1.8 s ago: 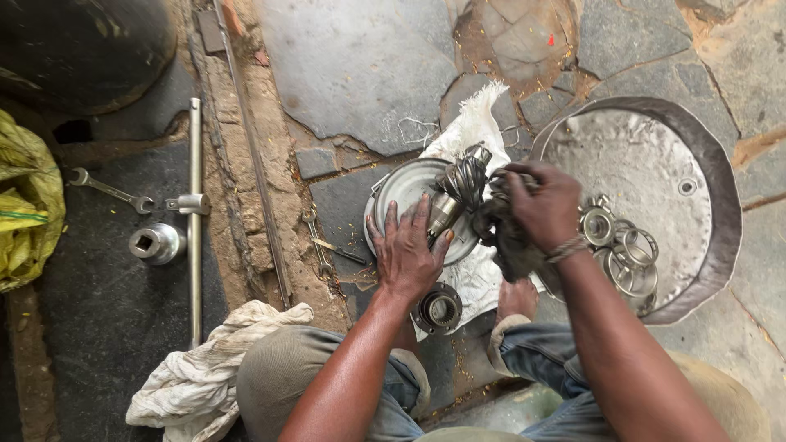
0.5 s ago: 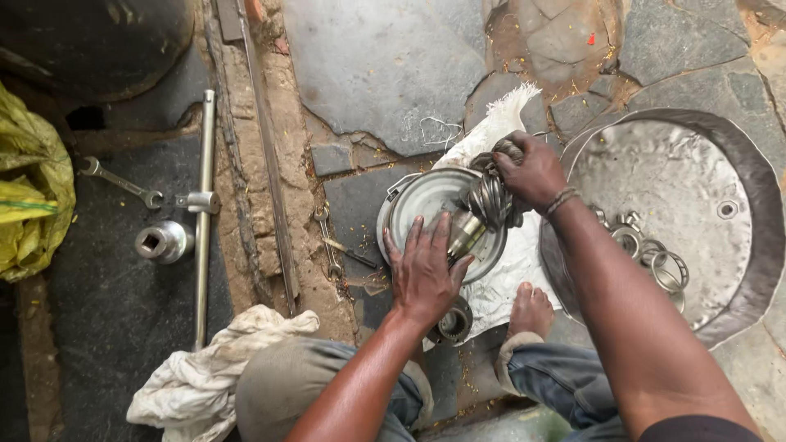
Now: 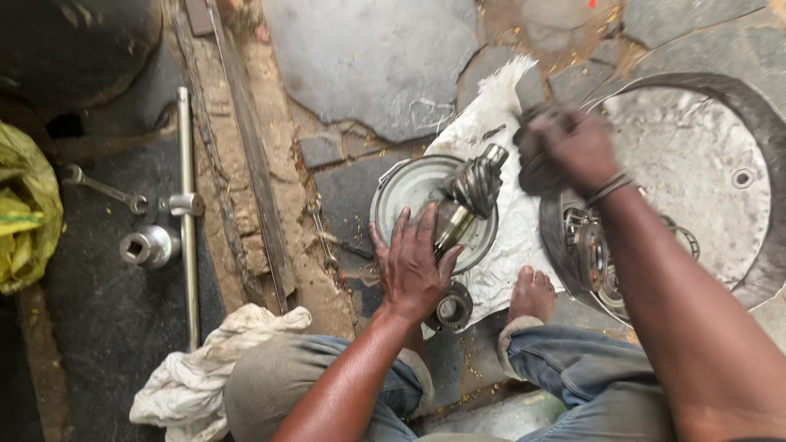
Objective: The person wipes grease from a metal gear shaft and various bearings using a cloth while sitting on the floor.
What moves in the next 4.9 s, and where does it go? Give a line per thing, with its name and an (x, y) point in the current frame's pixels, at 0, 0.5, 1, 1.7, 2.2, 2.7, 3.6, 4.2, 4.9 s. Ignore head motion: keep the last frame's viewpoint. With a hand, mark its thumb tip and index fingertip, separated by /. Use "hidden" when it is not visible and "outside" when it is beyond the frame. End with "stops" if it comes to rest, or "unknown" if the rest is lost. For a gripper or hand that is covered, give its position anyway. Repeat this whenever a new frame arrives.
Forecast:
steel pinion gear shaft: (462, 209) (454, 211) (457, 205) (464, 221) (465, 223) (469, 225) (440, 204) stops
dark greasy rag: (537, 153) (474, 166) (493, 280) (493, 252) (496, 219) (525, 137) (507, 220) (469, 176) (500, 200)
left hand: (458, 249)/(430, 205) (453, 251)/(426, 203) (456, 249)/(427, 203) (462, 269)/(430, 230) (462, 269)/(435, 228) (460, 268)/(433, 230) (428, 258)/(403, 208) (443, 241)/(404, 200) (436, 240)/(402, 203)
right hand: (540, 124)/(543, 124) (463, 171)/(461, 155) (500, 240)/(502, 229) (490, 230)/(485, 217) (492, 177)/(492, 176) (538, 105)/(547, 107) (481, 167)/(493, 153) (458, 173)/(466, 168) (463, 231)/(457, 233)

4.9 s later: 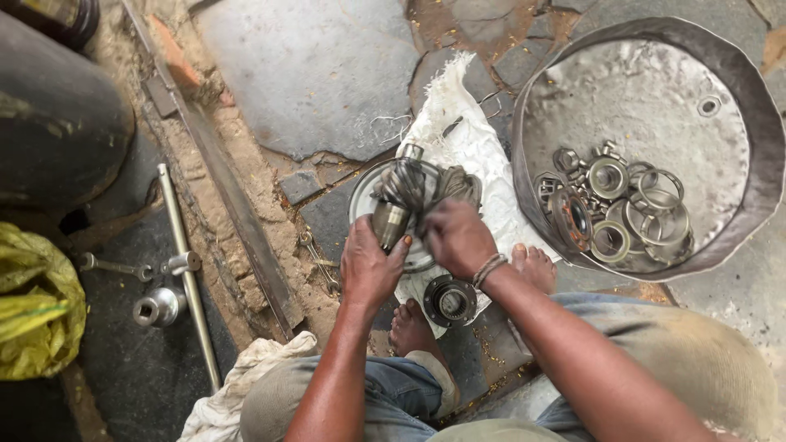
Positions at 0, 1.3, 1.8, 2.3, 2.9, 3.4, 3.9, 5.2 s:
steel pinion gear shaft: (397, 209) (391, 205) (387, 207) (410, 214) (406, 211) (414, 218) (409, 220) (419, 213)
dark greasy rag: (454, 192) (421, 191) (451, 195) (440, 203) (455, 212) (452, 216) (444, 222) (458, 225)
left hand: (406, 243)/(368, 218) (402, 240)/(369, 218) (399, 239)/(366, 219) (412, 256)/(379, 218) (418, 248)/(372, 214) (425, 257)/(388, 222) stops
right hand: (429, 229)/(424, 232) (414, 191)/(418, 180) (411, 239)/(414, 231) (433, 175)/(433, 172) (434, 244)/(434, 227) (439, 181)/(438, 173) (416, 169)/(424, 164) (456, 239)/(450, 228)

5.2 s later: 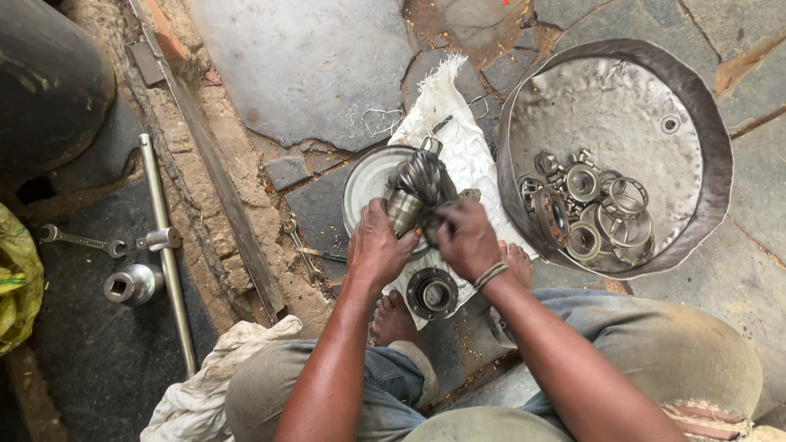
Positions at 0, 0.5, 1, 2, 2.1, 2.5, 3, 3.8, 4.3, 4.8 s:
steel pinion gear shaft: (410, 199) (406, 208) (402, 210) (409, 199) (406, 198) (408, 203) (426, 206) (414, 212) stops
dark greasy rag: (447, 212) (428, 221) (421, 229) (445, 236) (436, 228) (446, 243) (454, 232) (433, 223) (461, 224) (440, 234)
left hand: (415, 237)/(383, 206) (416, 241)/(384, 206) (417, 240)/(379, 203) (418, 238)/(376, 200) (418, 238)/(378, 203) (417, 239)/(379, 206) (436, 252)/(398, 218) (421, 254)/(386, 215) (410, 251)/(388, 216) (419, 253)/(386, 215)
right hand: (444, 226)/(439, 215) (400, 168)/(407, 164) (401, 180)/(403, 173) (453, 186)/(456, 179) (428, 185)/(431, 176) (450, 224)/(455, 217) (453, 204)/(457, 195) (430, 196)/(429, 189) (423, 163)/(422, 163) (436, 212)/(435, 202)

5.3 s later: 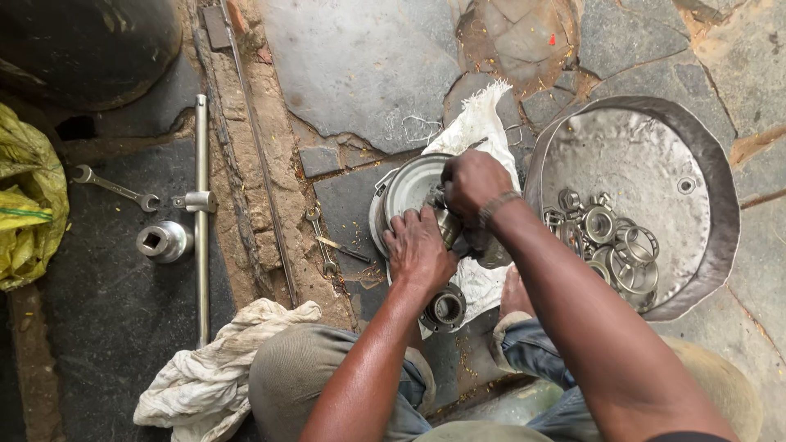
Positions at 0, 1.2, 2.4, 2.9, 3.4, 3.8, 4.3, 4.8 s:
steel pinion gear shaft: (446, 216) (443, 215) (461, 204) (434, 199) (434, 201) (443, 208) (451, 204) (441, 193)
dark greasy rag: (486, 243) (469, 247) (492, 240) (504, 222) (469, 230) (493, 253) (482, 248) (445, 262)
left hand: (446, 257)/(425, 211) (451, 256)/(428, 214) (459, 251)/(428, 235) (436, 238)/(413, 240) (436, 241)/(413, 240) (447, 250)/(417, 235) (420, 226)/(403, 232) (383, 221)/(399, 224)
right hand: (457, 185)/(448, 185) (438, 174)/(442, 175) (513, 201)/(514, 202) (512, 162)/(514, 157) (464, 222)/(459, 214) (464, 188)/(462, 170) (475, 224)/(484, 213) (439, 230)/(440, 224)

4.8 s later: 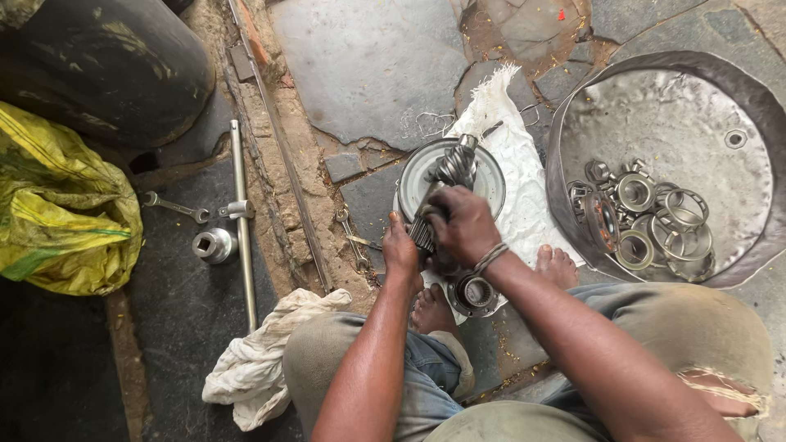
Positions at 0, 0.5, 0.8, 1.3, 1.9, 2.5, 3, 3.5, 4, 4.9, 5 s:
dark greasy rag: (440, 246) (429, 258) (430, 257) (433, 256) (429, 263) (440, 252) (421, 256) (432, 262) (426, 258) (414, 261) (423, 255)
left hand: (389, 217)/(408, 220) (389, 218)/(416, 221) (391, 216)/(417, 220) (391, 215)/(416, 225) (391, 211)/(414, 223) (387, 217)/(409, 224) (385, 213)/(410, 219) (412, 242)/(403, 234) (398, 227)/(401, 242) (387, 218)/(402, 230) (387, 221)/(404, 234)
right hand: (430, 216)/(431, 209) (422, 241)/(423, 237) (421, 241)/(417, 225) (437, 236)/(426, 229) (427, 251)/(423, 241) (442, 212)/(441, 203) (417, 255)/(415, 242) (430, 242)/(429, 232) (424, 239)/(423, 229) (411, 251)/(408, 243) (425, 222)/(426, 218)

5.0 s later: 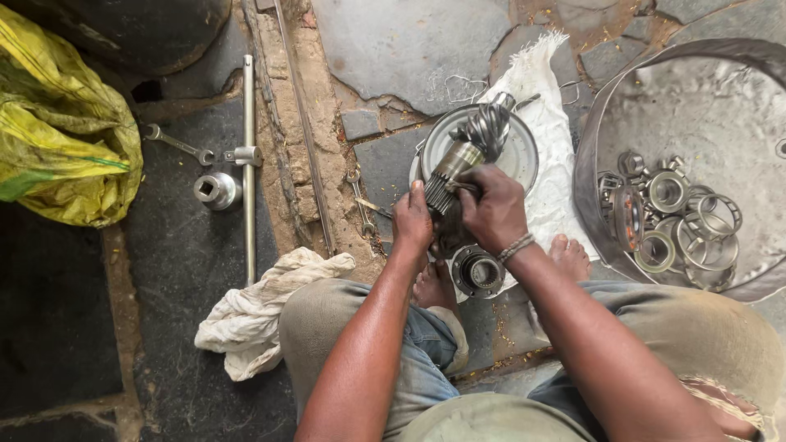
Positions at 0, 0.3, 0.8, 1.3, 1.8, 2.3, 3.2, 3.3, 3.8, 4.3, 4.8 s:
steel pinion gear shaft: (464, 153) (467, 156) (465, 160) (464, 157) (482, 163) (475, 162) (474, 161) stops
dark greasy rag: (452, 223) (445, 239) (450, 234) (456, 229) (469, 221) (445, 231) (413, 210) (422, 194) (422, 186) (418, 195) (425, 181)
left hand: (416, 183)/(431, 199) (417, 182)/(429, 202) (417, 183)/(427, 198) (418, 184)/(424, 200) (444, 189)/(425, 189) (423, 183)/(413, 187) (418, 179)/(418, 183) (431, 169)/(433, 171) (431, 178)/(426, 182) (425, 187)/(427, 182) (426, 175)/(431, 175)
right hand: (460, 189)/(462, 185) (444, 233)/(438, 222) (452, 213)/(453, 209) (467, 192)/(467, 185) (474, 199)/(480, 190) (439, 200)/(440, 193) (477, 192)/(491, 117) (477, 193)/(492, 115) (474, 192)/(492, 116) (474, 192)/(489, 116) (472, 189)/(486, 116)

